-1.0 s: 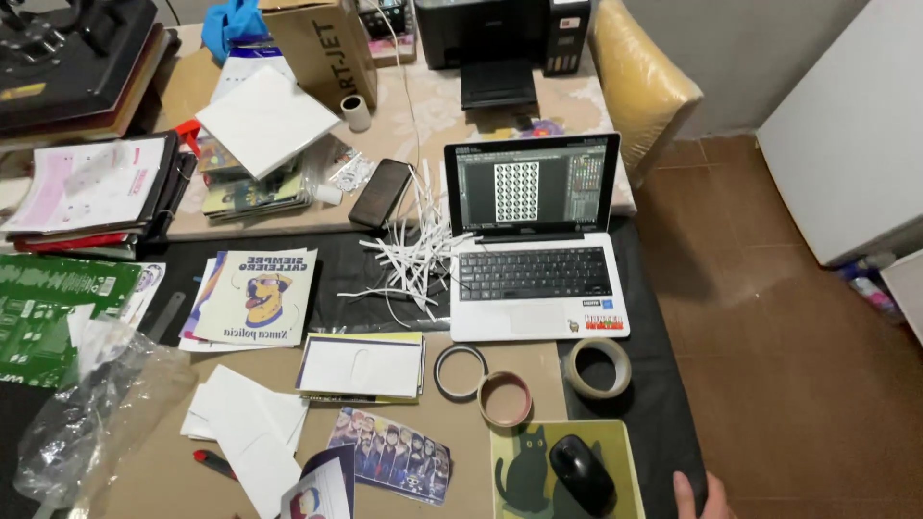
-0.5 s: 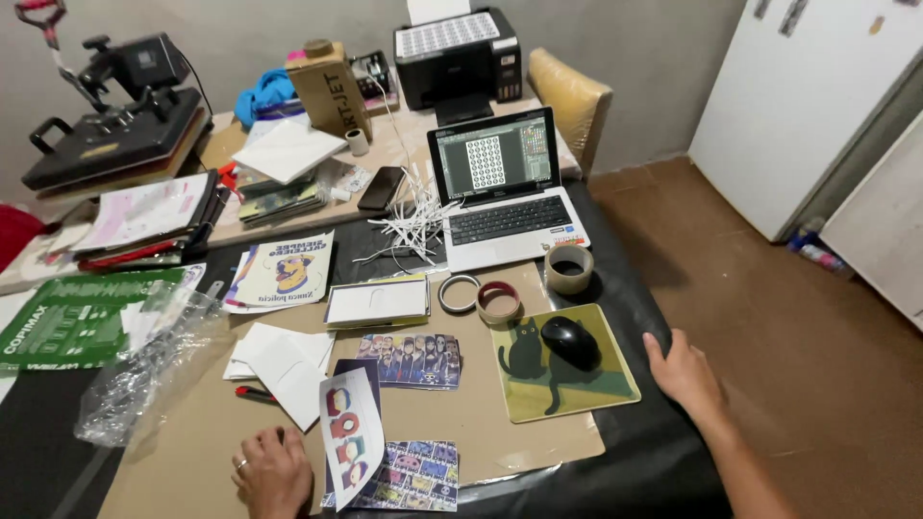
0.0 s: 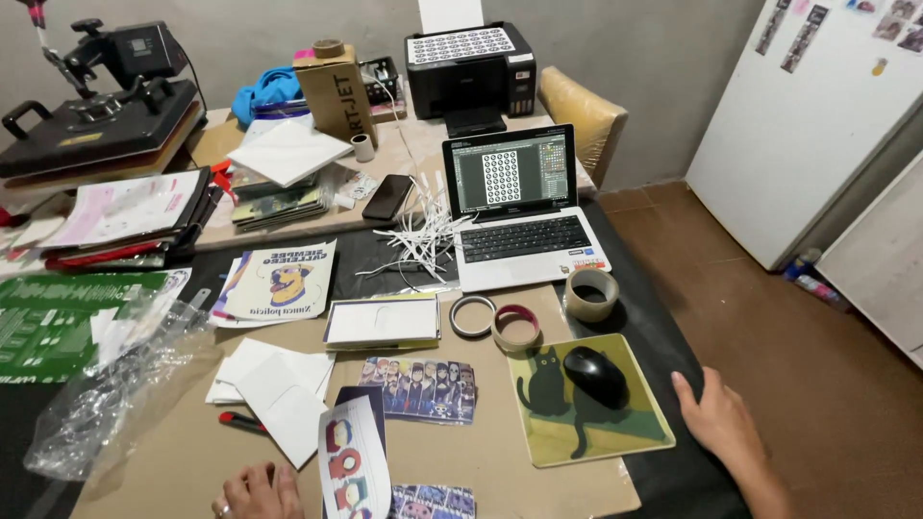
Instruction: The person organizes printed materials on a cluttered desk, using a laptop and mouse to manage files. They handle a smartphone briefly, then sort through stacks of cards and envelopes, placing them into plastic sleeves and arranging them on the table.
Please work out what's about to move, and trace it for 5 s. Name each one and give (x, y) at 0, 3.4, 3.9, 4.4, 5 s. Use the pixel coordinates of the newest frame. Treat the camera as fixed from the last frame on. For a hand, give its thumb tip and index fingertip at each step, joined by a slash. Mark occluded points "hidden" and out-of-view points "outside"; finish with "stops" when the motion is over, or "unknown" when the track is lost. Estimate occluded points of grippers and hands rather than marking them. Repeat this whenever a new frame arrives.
left hand: (285, 467)/(268, 468) (312, 462)/(291, 461) (288, 446)/(268, 443) (385, 237)/(367, 228) (394, 231)/(359, 222)
right hand: (677, 378)/(698, 378) (679, 394)/(701, 390) (654, 388)/(677, 383) (661, 389)/(684, 390) (666, 398)/(694, 399)

